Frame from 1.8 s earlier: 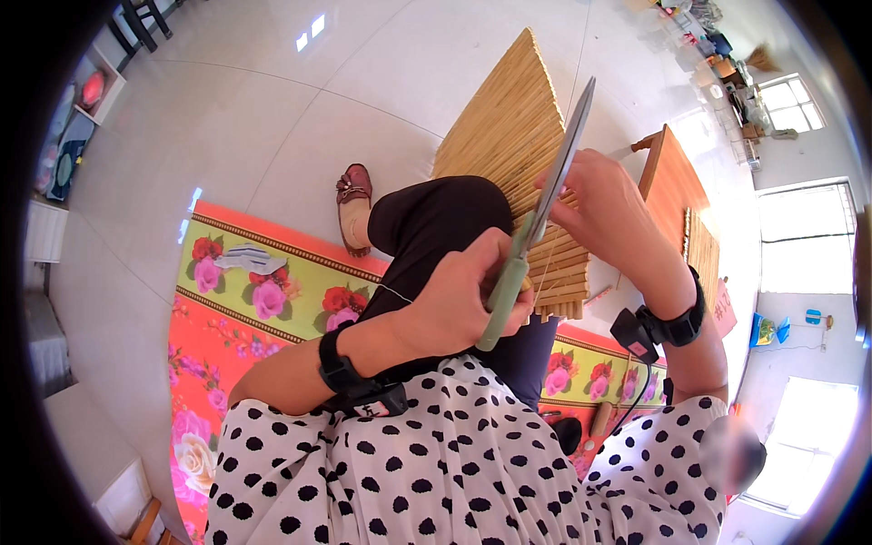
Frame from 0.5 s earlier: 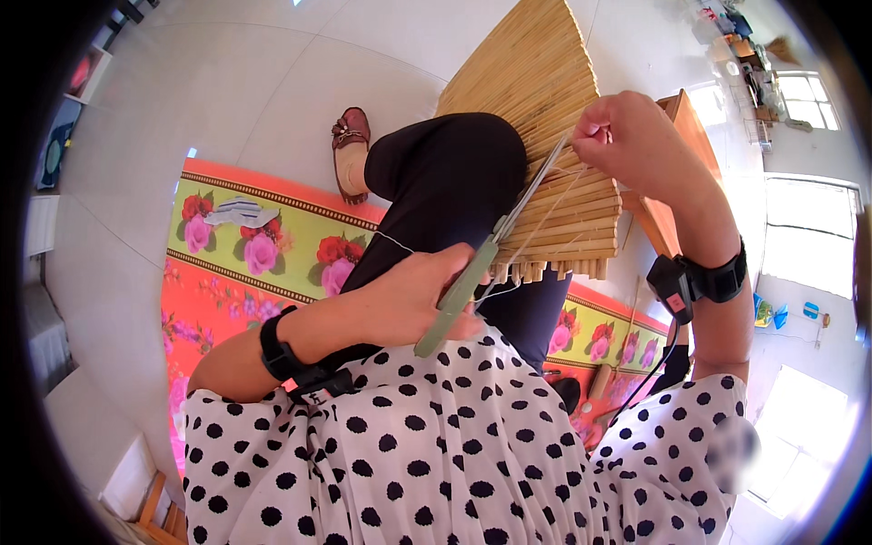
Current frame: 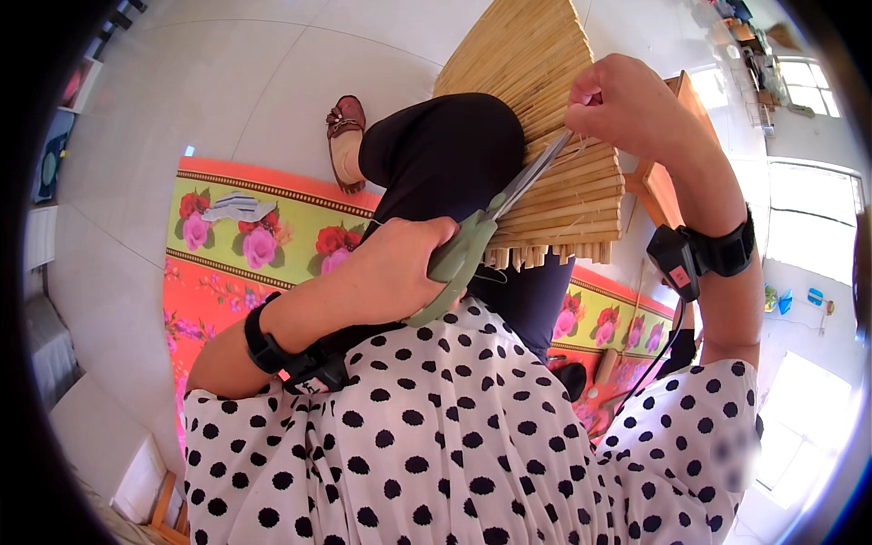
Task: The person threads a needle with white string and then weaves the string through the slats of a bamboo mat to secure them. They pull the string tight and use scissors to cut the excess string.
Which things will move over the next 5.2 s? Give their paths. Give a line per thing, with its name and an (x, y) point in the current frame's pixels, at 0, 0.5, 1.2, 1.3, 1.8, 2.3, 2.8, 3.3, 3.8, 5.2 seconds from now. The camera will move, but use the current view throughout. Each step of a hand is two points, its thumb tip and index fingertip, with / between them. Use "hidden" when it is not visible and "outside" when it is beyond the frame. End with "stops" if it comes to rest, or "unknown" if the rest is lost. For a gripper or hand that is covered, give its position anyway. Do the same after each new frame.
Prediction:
green-handled scissors: (484, 225) (463, 217) (480, 206) (477, 203) (455, 223) (467, 218) (472, 220) (474, 218) (465, 216) (470, 75)
long white string: (525, 218) (506, 204) (523, 187) (521, 186) (511, 203) (516, 200) (515, 203) (515, 202) (509, 196) (502, 196)
left hand: (455, 294)/(451, 259) (427, 285)/(414, 247) (453, 284)/(436, 244) (450, 282)/(436, 244) (417, 288)/(410, 246) (427, 286)/(418, 243) (434, 288)/(423, 244) (447, 299)/(428, 256) (429, 295)/(420, 248) (491, 210)/(482, 143)
right hand: (579, 109)/(589, 109) (578, 104)/(584, 99) (572, 104)/(586, 108) (578, 92)/(590, 99) (572, 122)/(579, 126) (560, 109)/(562, 107) (563, 112)/(544, 87) (557, 111)/(540, 87) (553, 105)/(555, 80) (714, 52)/(759, 59)

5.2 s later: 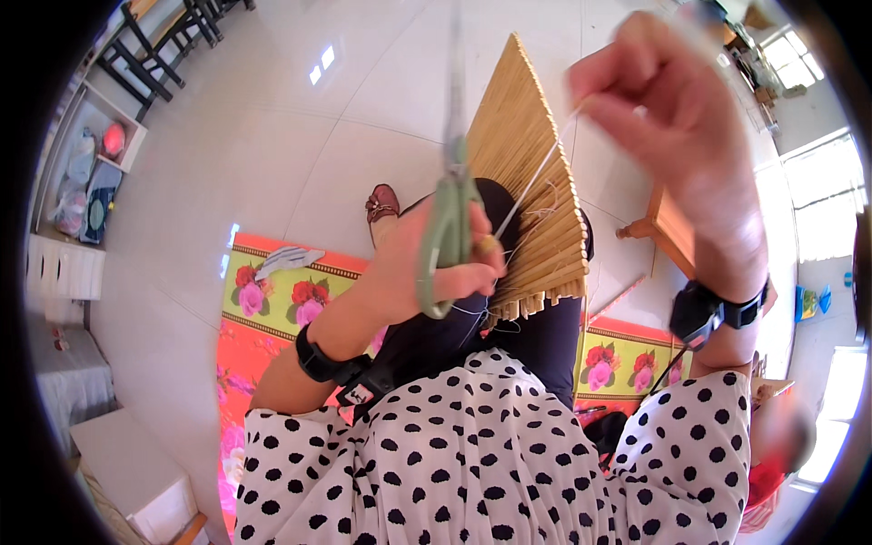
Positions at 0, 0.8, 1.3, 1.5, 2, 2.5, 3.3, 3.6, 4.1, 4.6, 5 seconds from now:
green-handled scissors: (455, 174) (271, 147) (298, 147) (296, 178) (454, 164) (553, 158) (523, 149) (508, 150) (502, 281) (505, 292) (510, 287)
long white string: (507, 259) (493, 286) (493, 286) (493, 286) (493, 286) (493, 286) (508, 265) (505, 264) (427, 294) stops
left hand: (480, 266)/(471, 220) (305, 178)/(304, 159) (330, 183)/(329, 162) (330, 197)/(325, 173) (485, 235)/(471, 205) (547, 213)/(525, 186) (527, 207)/(510, 184) (518, 208)/(503, 180) (483, 349)/(510, 326) (471, 364)/(499, 348) (483, 358)/(502, 342)
right hand: (605, 105)/(639, 90) (608, 384)/(609, 382) (602, 388)/(603, 388) (615, 361)/(620, 355) (617, 238)/(631, 216) (616, 204)/(626, 173) (574, 206)/(569, 192) (578, 195)/(582, 192) (573, 189)/(584, 190) (575, 181)/(587, 179) (573, 182)/(587, 179)

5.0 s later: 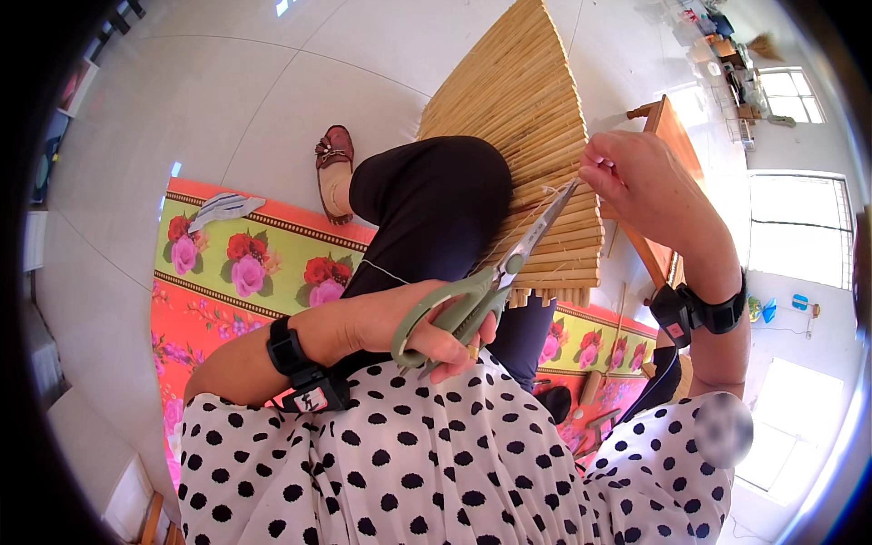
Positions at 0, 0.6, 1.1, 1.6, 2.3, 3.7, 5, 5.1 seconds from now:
green-handled scissors: (497, 278) (500, 278) (474, 233) (566, 134) (540, 117) (475, 168) (432, 219) (432, 219)
long white string: (392, 274) (390, 275) (515, 219) (451, 297) (485, 256) (495, 240) (459, 274) (459, 275)
left hand: (463, 362)/(481, 339) (471, 361)/(482, 341) (474, 315)/(474, 288) (538, 198)/(517, 160) (529, 197)/(518, 163) (454, 246)/(447, 209) (384, 264)/(393, 224) (384, 263)/(393, 224)
right hand: (587, 166)/(600, 166) (594, 184)/(606, 185) (662, 193)/(669, 203) (628, 217)/(635, 218) (596, 185)/(583, 168) (589, 173)/(585, 171) (571, 165)/(580, 171) (570, 165)/(579, 171)

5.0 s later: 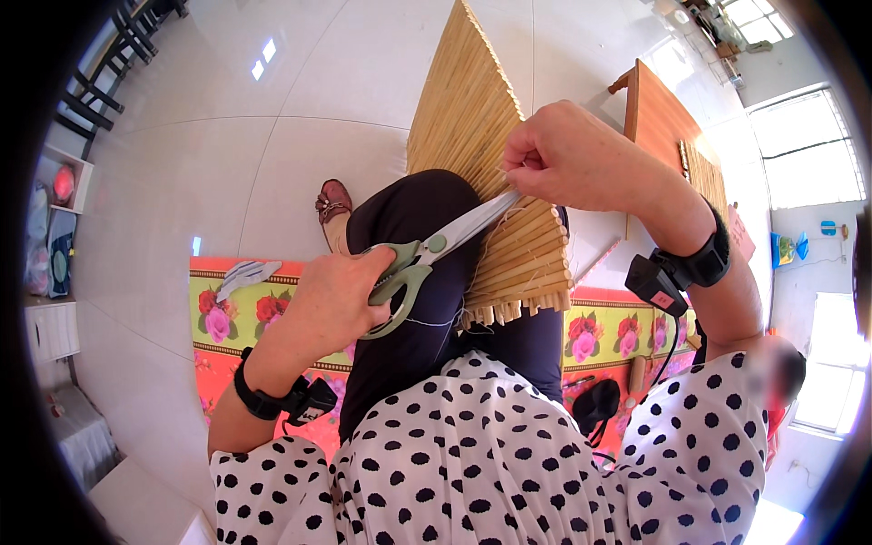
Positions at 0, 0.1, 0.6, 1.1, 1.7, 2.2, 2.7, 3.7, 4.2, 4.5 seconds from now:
green-handled scissors: (422, 252) (422, 252) (333, 212) (284, 313) (294, 319) (297, 330) (305, 367) stops
long white string: (463, 297) (463, 297) (454, 316) (454, 316) (454, 316) (454, 316) (463, 286) (379, 293) (371, 260) (371, 263)
left hand: (383, 304)/(382, 268) (383, 303)/(382, 267) (326, 261)/(317, 237) (293, 321)/(284, 316) (312, 339)/(300, 330) (314, 213)/(299, 194) (512, 203)/(503, 203) (307, 195)/(307, 174) (444, 357)/(443, 345) (453, 347)/(455, 343)
right hand: (527, 170)/(539, 173) (527, 170)/(539, 173) (602, 116)/(599, 120) (627, 213)/(628, 220) (613, 219)/(618, 222) (610, 208)/(614, 204) (599, 206)/(604, 189) (628, 287)/(635, 292) (614, 309)/(619, 314) (632, 301)/(642, 306)

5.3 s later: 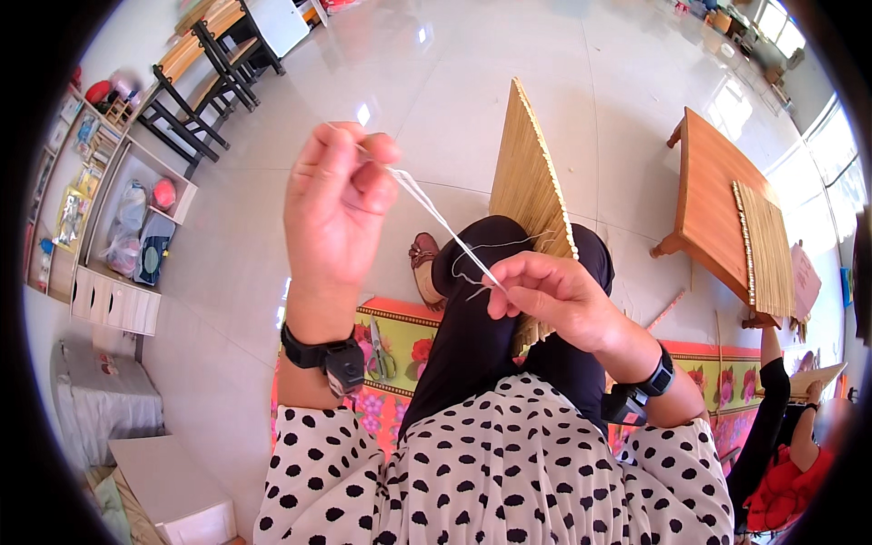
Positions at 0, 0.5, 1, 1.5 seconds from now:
long white string: (454, 236) (375, 242) (360, 264) (492, 278)
thin metal needle: (372, 157) (223, 163) (170, 229) hidden
left hand: (331, 139)/(357, 134) (188, 164)/(201, 153) (131, 225)/(142, 200) (450, 223)/(456, 221)
right hand: (509, 295)/(485, 280) (517, 320)/(505, 331) (604, 271)/(605, 236) (567, 273)/(577, 239)

